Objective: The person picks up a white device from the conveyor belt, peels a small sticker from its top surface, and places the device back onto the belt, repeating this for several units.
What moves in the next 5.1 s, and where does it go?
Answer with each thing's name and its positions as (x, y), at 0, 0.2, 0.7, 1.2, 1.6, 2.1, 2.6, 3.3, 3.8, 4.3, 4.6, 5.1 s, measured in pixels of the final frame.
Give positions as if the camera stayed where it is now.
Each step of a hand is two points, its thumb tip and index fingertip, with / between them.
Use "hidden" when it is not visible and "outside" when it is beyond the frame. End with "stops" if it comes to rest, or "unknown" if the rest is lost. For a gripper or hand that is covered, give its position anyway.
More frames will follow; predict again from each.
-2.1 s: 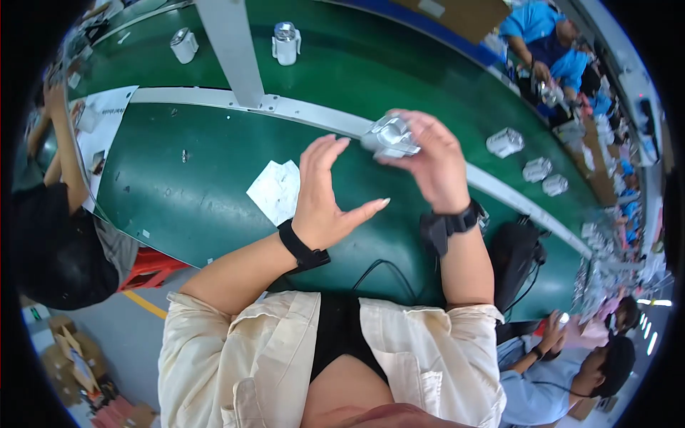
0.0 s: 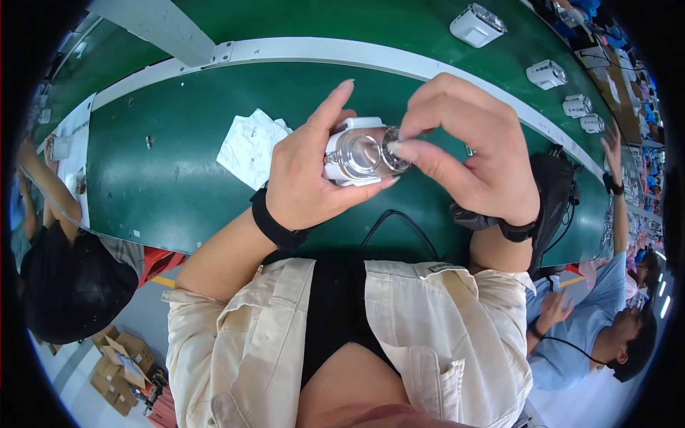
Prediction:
white device with chrome top: (364, 153) (362, 147) (355, 146) (354, 142) (355, 142) (352, 141) (334, 124) (334, 123) (336, 122) (331, 119) (327, 126) (346, 151)
left hand: (384, 182)/(354, 84) (376, 170)/(337, 75) (372, 163)/(322, 72) (373, 161)/(323, 71) (368, 157)/(325, 70) (364, 158)/(310, 68) (354, 141)/(284, 62) (351, 131)/(285, 58) (352, 111)/(290, 59) (347, 126)/(279, 57) (361, 153)/(297, 61) (347, 183)/(349, 124)
right hand: (405, 157)/(408, 136) (397, 135)/(411, 133) (388, 124)/(399, 130) (385, 127)/(396, 127) (392, 129)/(397, 124) (384, 109)/(358, 93) (368, 102)/(354, 77) (377, 117)/(373, 96) (378, 123)/(376, 99) (382, 123)/(371, 95) (357, 134)/(330, 86) (356, 182)/(334, 124)

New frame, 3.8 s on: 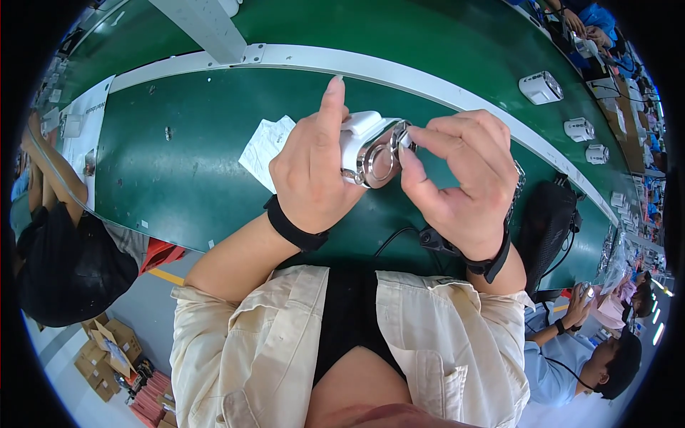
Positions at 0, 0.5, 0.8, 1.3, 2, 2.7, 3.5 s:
white device with chrome top: (374, 150) (368, 145) (365, 152) (376, 177) (372, 185) (374, 183) (391, 189)
left hand: (388, 139)/(338, 78) (379, 152)/(327, 74) (390, 181)/(340, 79) (372, 208)/(386, 153) (376, 212)/(395, 166) (376, 213)/(397, 160) (395, 216)/(393, 141)
right hand: (415, 156)/(418, 133) (419, 158)/(414, 129) (398, 168)/(375, 113) (382, 208)/(366, 148) (383, 213)/(362, 158) (387, 213)/(369, 155) (407, 197)/(409, 168)

